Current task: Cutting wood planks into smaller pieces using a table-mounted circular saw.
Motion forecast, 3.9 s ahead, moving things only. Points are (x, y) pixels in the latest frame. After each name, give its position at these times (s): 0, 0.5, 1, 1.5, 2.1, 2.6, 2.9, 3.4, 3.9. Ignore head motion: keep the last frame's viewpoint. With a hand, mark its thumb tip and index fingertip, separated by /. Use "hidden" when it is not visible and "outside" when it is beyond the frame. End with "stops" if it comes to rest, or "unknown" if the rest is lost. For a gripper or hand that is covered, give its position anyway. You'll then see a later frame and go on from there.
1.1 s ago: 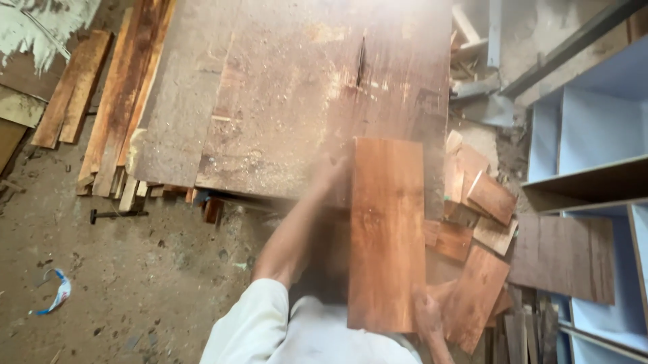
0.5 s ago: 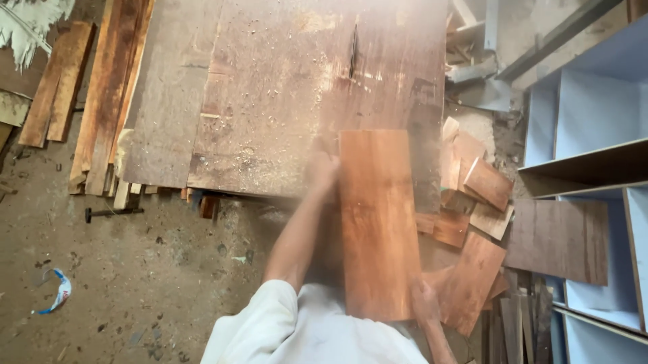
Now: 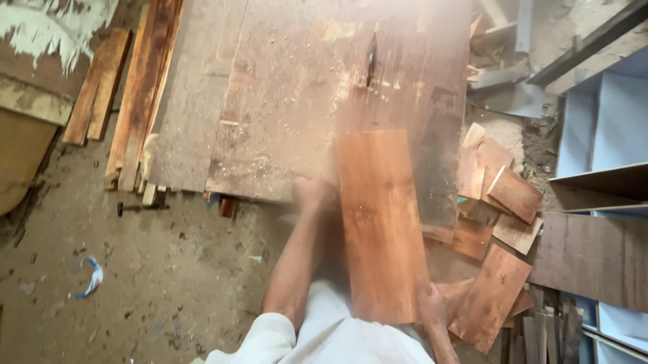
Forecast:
wide reddish-brown wood plank: (382, 226) (396, 211) (400, 182) (403, 168) (405, 159) (394, 150) (400, 144) (403, 136) (402, 133)
left hand: (319, 178)/(317, 187) (366, 253)/(353, 219) (352, 256)/(347, 226) (349, 241)/(350, 213) (347, 237)/(351, 204) (345, 199)/(352, 196) (347, 192)/(359, 190) (344, 200)/(356, 186) (350, 193)/(354, 183)
right hand: (419, 281)/(419, 287) (413, 267)/(407, 276) (404, 275)/(407, 242) (402, 262)/(411, 229) (401, 254)/(409, 221) (396, 238)/(404, 204) (397, 229)/(408, 201) (398, 220)/(410, 192) (399, 212)/(409, 185)

